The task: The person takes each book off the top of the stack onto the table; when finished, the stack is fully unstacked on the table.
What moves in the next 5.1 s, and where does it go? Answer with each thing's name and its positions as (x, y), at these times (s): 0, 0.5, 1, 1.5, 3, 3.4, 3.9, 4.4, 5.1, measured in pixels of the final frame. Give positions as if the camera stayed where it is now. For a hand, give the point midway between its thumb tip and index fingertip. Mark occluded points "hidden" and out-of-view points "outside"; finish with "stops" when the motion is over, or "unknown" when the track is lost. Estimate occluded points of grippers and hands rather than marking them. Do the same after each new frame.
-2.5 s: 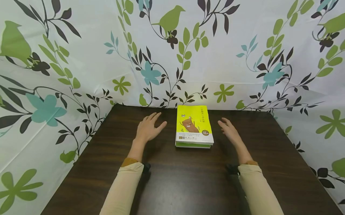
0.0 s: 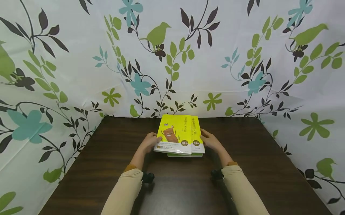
yellow book with brown house cover: (175, 134) (162, 132) (147, 130) (136, 127) (118, 134) stops
left hand: (158, 139) (146, 138) (129, 135) (116, 133) (96, 140) (97, 139) (110, 125) (133, 121) (152, 127)

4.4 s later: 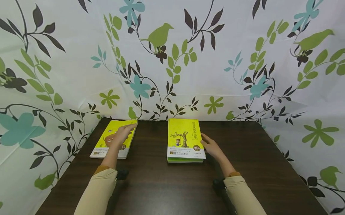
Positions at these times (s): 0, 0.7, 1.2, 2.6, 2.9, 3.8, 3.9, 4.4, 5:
yellow book with tree cover: (185, 139) (185, 139) (185, 139) (180, 138) (177, 138) (165, 136) (163, 136) (157, 135) (151, 137)
left hand: (132, 125) (152, 131) (162, 138) (165, 141) (161, 139) (148, 139) (146, 138) (139, 138) (132, 140)

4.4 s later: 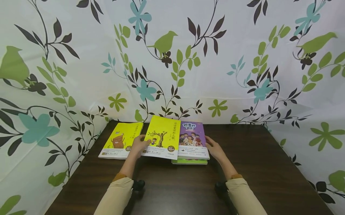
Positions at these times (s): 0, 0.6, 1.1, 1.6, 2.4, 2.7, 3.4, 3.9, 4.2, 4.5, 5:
yellow book with tree cover: (162, 137) (156, 138) (154, 140) (155, 142) stops
left hand: (145, 139) (138, 141) (136, 144) (138, 145) (142, 140) (146, 138) (164, 138) (169, 141) (170, 143) stops

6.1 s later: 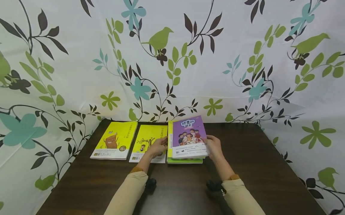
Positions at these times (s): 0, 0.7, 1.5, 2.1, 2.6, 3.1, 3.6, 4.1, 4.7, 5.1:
purple book with cartoon children: (190, 137) (204, 138) (220, 137) (224, 141) stops
yellow book with blue picture panel: (170, 139) (170, 139) (170, 139) (170, 139) (170, 139) (170, 139) (170, 139) (170, 139) (170, 139) (187, 138)
right hand: (204, 139) (220, 140) (239, 140) (242, 144) (238, 147) (236, 148) (233, 138) (220, 137) (203, 140) (198, 145)

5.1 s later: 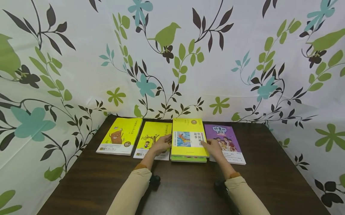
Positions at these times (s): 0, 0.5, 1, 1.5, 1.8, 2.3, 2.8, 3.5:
yellow book with blue picture panel: (189, 137) (191, 137) (196, 137) (200, 138) (206, 136) (218, 137) (230, 140) (242, 143)
right hand: (202, 144) (207, 142) (212, 141) (217, 139) (224, 138) (238, 140) (253, 143) (267, 148)

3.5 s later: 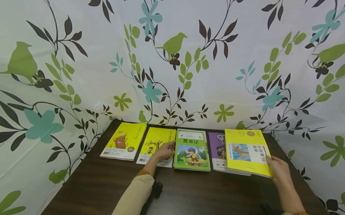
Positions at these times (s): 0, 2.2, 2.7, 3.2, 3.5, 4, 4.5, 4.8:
yellow book with blue picture panel: (247, 152) (266, 159) stops
green illustrated book: (192, 150) (192, 150) (192, 150) (192, 150) (192, 150) (192, 150) (199, 155) (198, 156)
right hand: (273, 157) (292, 171) unknown

